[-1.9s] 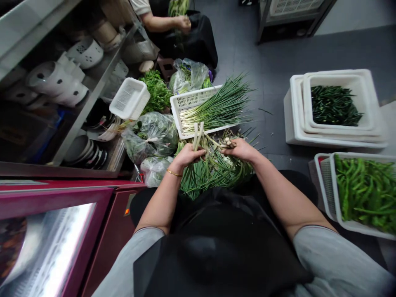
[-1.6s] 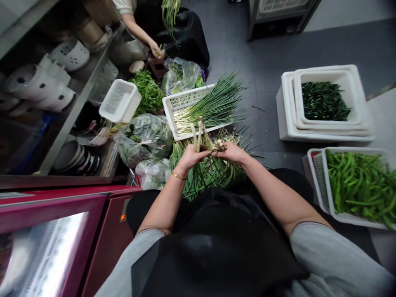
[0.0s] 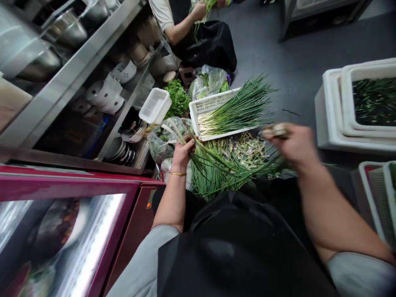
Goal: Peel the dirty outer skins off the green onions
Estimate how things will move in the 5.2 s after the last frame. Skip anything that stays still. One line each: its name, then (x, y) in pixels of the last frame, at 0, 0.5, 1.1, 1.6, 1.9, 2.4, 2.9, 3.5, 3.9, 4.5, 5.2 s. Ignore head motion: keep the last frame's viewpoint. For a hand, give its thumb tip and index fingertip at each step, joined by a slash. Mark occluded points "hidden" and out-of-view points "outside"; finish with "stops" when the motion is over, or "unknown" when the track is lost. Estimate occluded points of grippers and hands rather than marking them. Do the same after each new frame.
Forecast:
bunch of peeled green onions: (197, 146) (201, 156) (207, 157) (206, 165) (205, 162) (207, 158) (212, 161) (207, 159) (211, 154) (191, 149) (193, 148)
bunch of unpeeled green onions: (280, 140) (223, 158) (227, 155) (267, 143) (264, 142) (252, 139) (237, 142) (232, 149) (233, 153) (266, 150) (255, 155)
left hand: (195, 140)/(195, 138) (210, 146)/(206, 147) (215, 152)/(214, 154) (215, 169)/(213, 168) (214, 160)/(211, 166) (220, 158)/(222, 153) (224, 160)/(222, 160) (218, 153)/(217, 151) (223, 150)/(221, 150) (205, 148)/(203, 147) (203, 139)/(202, 141)
right hand: (261, 137)/(262, 130) (215, 161)/(216, 158) (218, 156)/(222, 157) (256, 128)/(260, 132) (252, 137)/(257, 138) (236, 126)/(239, 133) (226, 133)/(228, 140) (220, 154)/(223, 151) (223, 156)/(228, 156) (255, 158)/(265, 158) (249, 163)/(254, 163)

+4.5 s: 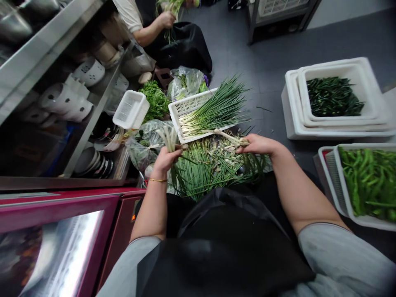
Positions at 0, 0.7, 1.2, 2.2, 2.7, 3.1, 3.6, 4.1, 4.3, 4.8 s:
bunch of peeled green onions: (172, 153) (175, 151) (176, 152) (178, 160) (185, 157) (188, 159) (180, 167) (187, 159) (202, 157) (199, 154)
bunch of unpeeled green onions: (244, 146) (235, 152) (241, 153) (224, 144) (205, 157) (205, 156) (241, 127) (232, 139) (225, 142) (232, 135)
left hand: (186, 150)/(185, 149) (185, 141)/(184, 143) (188, 145)/(184, 150) (166, 141)/(174, 150) (183, 143)/(187, 147) (197, 151)/(200, 152) (188, 167)/(190, 168) (200, 151)/(201, 151) (216, 154)/(214, 145) (213, 151)/(209, 153)
right hand: (235, 155)/(243, 153) (230, 159)/(235, 160) (237, 159)/(241, 160) (215, 140)/(216, 141) (201, 159)/(202, 160) (199, 160)/(200, 161) (230, 128)/(231, 127) (221, 136)/(222, 138) (213, 138)/(212, 140) (218, 132)/(218, 137)

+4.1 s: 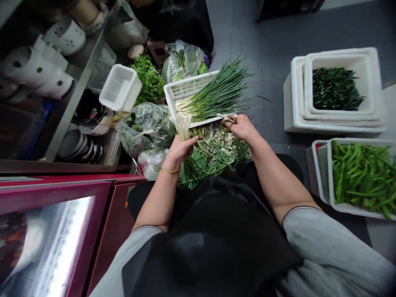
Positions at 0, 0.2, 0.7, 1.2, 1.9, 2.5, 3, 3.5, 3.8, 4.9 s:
bunch of peeled green onions: (185, 144) (201, 143) (197, 140) (181, 140) (193, 131) (201, 130) (204, 139) (192, 135) (201, 134) (195, 134)
bunch of unpeeled green onions: (234, 125) (227, 128) (235, 121) (240, 132) (241, 135) (247, 129) (236, 141) (248, 131) (234, 133) (224, 147)
left hand: (200, 137)/(200, 137) (216, 140)/(214, 131) (213, 138)/(208, 140) (193, 129)/(190, 130) (204, 123)/(199, 125) (217, 124)/(214, 119) (217, 143)/(211, 145) (203, 132)/(203, 135) (214, 125)/(211, 129) (209, 133)/(208, 129)
right hand: (222, 122)/(223, 124) (214, 123)/(213, 126) (220, 117)/(219, 122) (227, 137)/(225, 135) (230, 142)/(230, 142) (233, 133)/(236, 136) (231, 145)/(236, 148) (240, 134)/(244, 138) (234, 134)/(228, 133) (225, 147)/(220, 146)

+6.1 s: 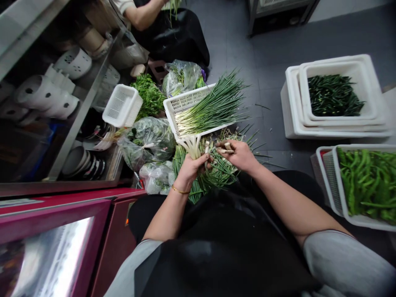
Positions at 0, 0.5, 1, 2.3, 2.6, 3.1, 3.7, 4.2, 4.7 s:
bunch of peeled green onions: (197, 159) (204, 164) (198, 161) (202, 164) (211, 168) (183, 164) (207, 155) (201, 156) (191, 161)
bunch of unpeeled green onions: (228, 149) (227, 154) (233, 142) (227, 148) (223, 152) (234, 135) (229, 141) (217, 144) (244, 126)
left hand: (211, 154)/(211, 159) (219, 164)/(216, 167) (213, 160)/(213, 166) (208, 162)/(207, 169) (221, 173)/(224, 168) (194, 160)/(196, 158) (223, 157)/(218, 142) (214, 153)/(209, 149) (202, 155)/(202, 154)
right hand: (216, 154)/(215, 152) (222, 155)/(220, 156) (230, 145)/(225, 141) (221, 153)/(218, 150) (214, 151)/(218, 153) (224, 133)/(222, 135) (221, 129)/(216, 128) (213, 143)/(215, 142) (226, 134)/(228, 133)

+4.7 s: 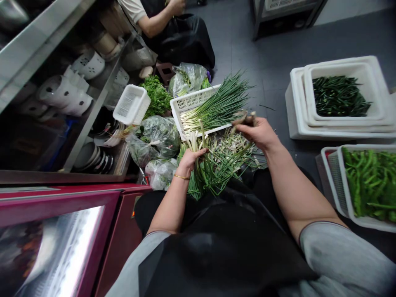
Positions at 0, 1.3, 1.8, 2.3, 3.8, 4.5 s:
bunch of peeled green onions: (197, 155) (190, 158) (202, 156) (200, 158) (189, 160) (200, 161)
bunch of unpeeled green onions: (249, 121) (277, 130) (222, 136) (225, 138) (263, 110) hidden
left hand: (209, 149)/(208, 149) (200, 160)/(198, 158) (214, 159)/(212, 157) (208, 164)/(206, 162) (202, 160)/(199, 159) (207, 160)/(210, 160)
right hand: (232, 129)/(233, 128) (267, 101)/(264, 111) (215, 137)/(217, 141) (216, 136)/(222, 138) (251, 107)/(250, 120) (222, 138)/(221, 140)

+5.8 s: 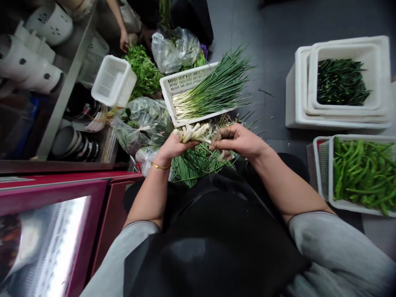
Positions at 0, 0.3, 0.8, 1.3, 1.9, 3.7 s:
bunch of peeled green onions: (187, 139) (181, 152) (149, 152) (152, 155) (138, 152) (120, 146)
left hand: (200, 145)/(196, 146) (188, 156)/(185, 155) (161, 152)/(163, 151) (160, 158)/(159, 159) (148, 149)/(150, 150) (122, 140)/(128, 141)
right hand: (215, 146)/(212, 148) (213, 189)/(213, 194) (204, 134)/(204, 120) (178, 136)/(189, 137) (207, 133)/(214, 133) unknown

